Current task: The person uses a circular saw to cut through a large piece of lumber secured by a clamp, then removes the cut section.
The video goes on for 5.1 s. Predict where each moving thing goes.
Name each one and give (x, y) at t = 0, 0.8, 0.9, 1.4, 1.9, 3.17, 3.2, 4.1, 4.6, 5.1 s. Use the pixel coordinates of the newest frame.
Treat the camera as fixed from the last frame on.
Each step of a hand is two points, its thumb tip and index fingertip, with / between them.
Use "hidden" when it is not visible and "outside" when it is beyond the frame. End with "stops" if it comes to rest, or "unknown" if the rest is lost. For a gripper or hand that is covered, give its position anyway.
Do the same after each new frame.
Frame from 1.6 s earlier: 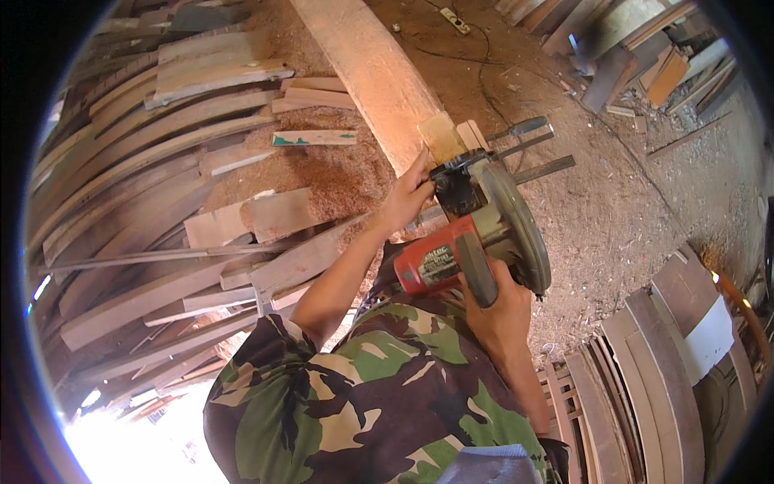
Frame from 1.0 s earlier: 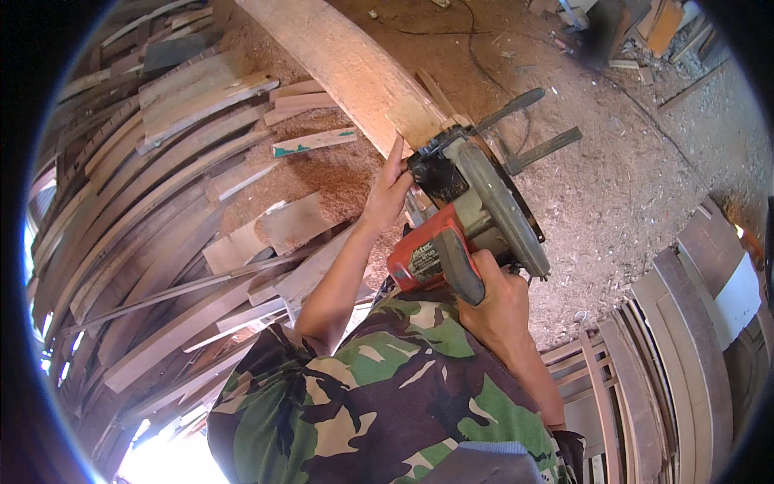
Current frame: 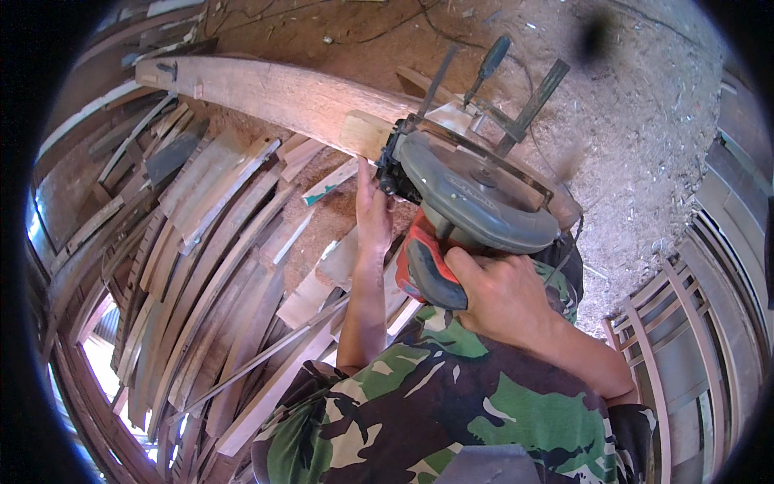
red and grey circular saw: (453, 200) (427, 188) (424, 188) (392, 181) (334, 166) (692, 386) (699, 381) hidden hidden hidden
narrow curved wood piece: (428, 90) (428, 90) (428, 90) (428, 90) (428, 90) (428, 90) (428, 90) (435, 113) (444, 130) (446, 125)
left hand: (387, 182)/(362, 151) (372, 172)/(350, 146) (370, 172)/(348, 146) (355, 163)/(340, 137) (314, 148)/(306, 123) (636, 255)/(595, 214) (642, 250)/(603, 209) (416, 123)/(418, 141) (438, 151)/(428, 167) (464, 152)/(451, 174)
right hand: (465, 292)/(463, 273) (441, 277)/(438, 259) (439, 277)/(435, 258) (417, 261)/(411, 241) (331, 208)/(327, 190) (692, 346)/(700, 329) (698, 341)/(706, 324) unknown

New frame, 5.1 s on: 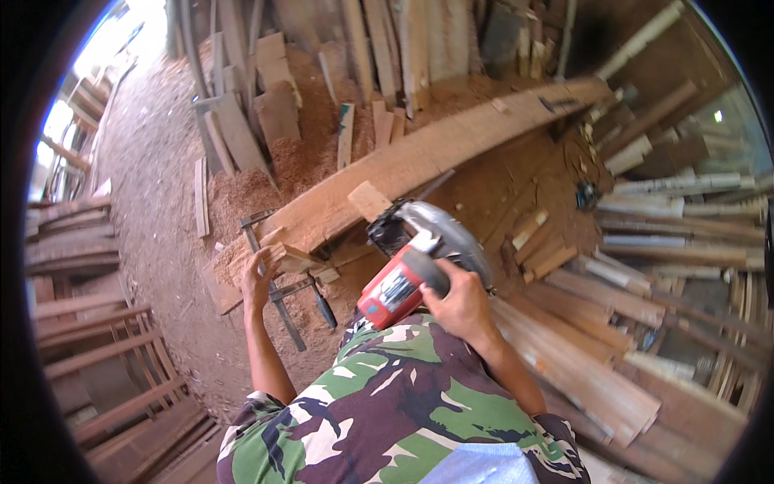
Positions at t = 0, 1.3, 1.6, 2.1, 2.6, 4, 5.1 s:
red and grey circular saw: (417, 257) (457, 124) (456, 123) (449, 117) stops
narrow curved wood piece: (298, 259) (288, 260) (288, 260) (288, 254) (293, 263) (289, 265) (317, 196)
left hand: (273, 262)/(265, 247) (330, 324)/(307, 329) (339, 318)/(319, 320) (343, 300)/(341, 303) (342, 295)/(340, 300) (338, 293)/(342, 302) (335, 297)/(344, 300)
right hand: (423, 285)/(426, 264) (456, 136)/(461, 125) (436, 132)/(435, 111) (289, 249)/(264, 244) (289, 257)/(273, 255) (288, 260)/(271, 260) (342, 143)/(320, 133)

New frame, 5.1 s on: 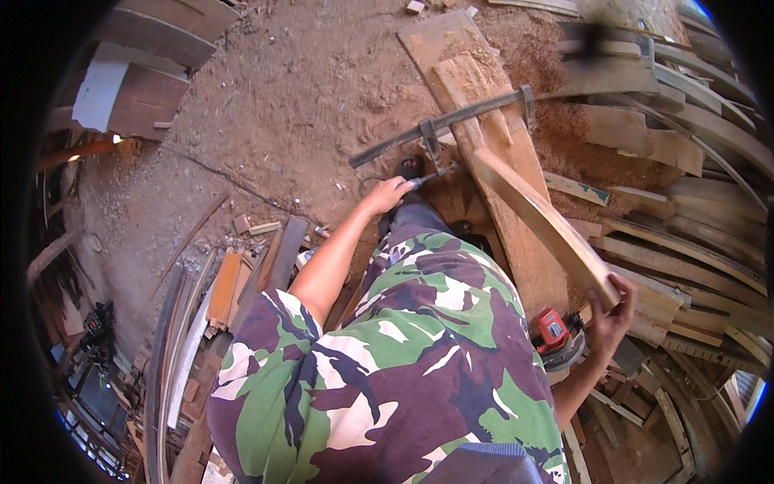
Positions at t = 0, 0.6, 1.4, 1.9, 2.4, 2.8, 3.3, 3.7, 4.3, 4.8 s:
narrow curved wood piece: (544, 226) (504, 199) (434, 322) (441, 376) hidden hidden hidden hidden hidden hidden
wide reddish wood piece: (580, 230) (580, 230) (580, 230) (580, 230) (580, 230) (555, 225) (577, 224) (624, 253) (574, 245) (491, 197)
metal bar clamp: (431, 127) (423, 122) (403, 104) (402, 106) (385, 109) (392, 104) (381, 109) (401, 115) (426, 119) (425, 121)
left hand: (410, 184)/(405, 189) (406, 181)/(399, 188) (390, 170)/(378, 176) (390, 178)/(375, 176) (369, 187)/(355, 187) (364, 190)/(353, 191) (370, 190)/(352, 184) (395, 187)/(373, 183) (425, 184)/(402, 184) (425, 186)/(403, 185)
right hand: (589, 289)/(608, 270) (520, 257)/(531, 248) (432, 342)/(424, 344) (464, 400)/(461, 410) (608, 253)/(611, 252) (569, 236)/(576, 236) (568, 219)/(575, 218) (617, 291)/(629, 282) (593, 258)/(614, 250) (503, 209)/(523, 201)

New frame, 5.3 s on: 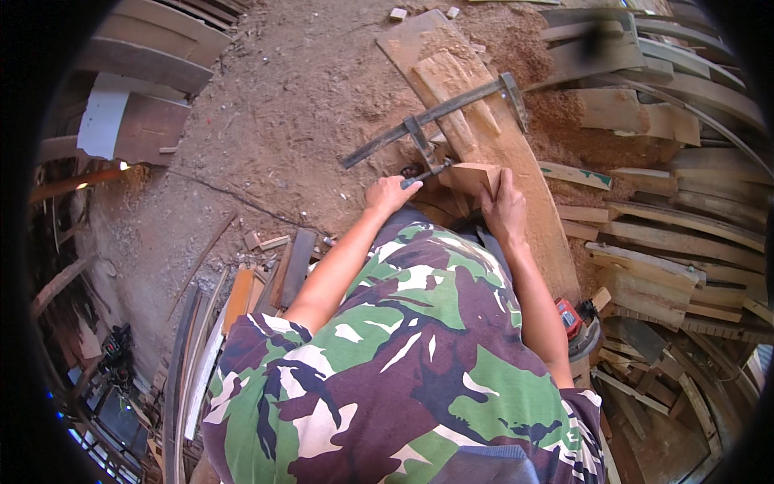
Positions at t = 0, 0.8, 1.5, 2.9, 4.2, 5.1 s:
wide reddish wood piece: (472, 179) (443, 200) (454, 195) (465, 165) (453, 156) (454, 154)
left hand: (420, 185)/(402, 186) (414, 182)/(426, 152) (416, 189)/(449, 156) (425, 180)/(423, 175) (427, 181)/(422, 174) (421, 187)/(417, 180)
right hand: (481, 187)/(499, 172) (459, 201)/(461, 178) (471, 212)/(485, 195) (462, 172)/(480, 157) (455, 163)/(470, 141) (459, 159)/(469, 150)

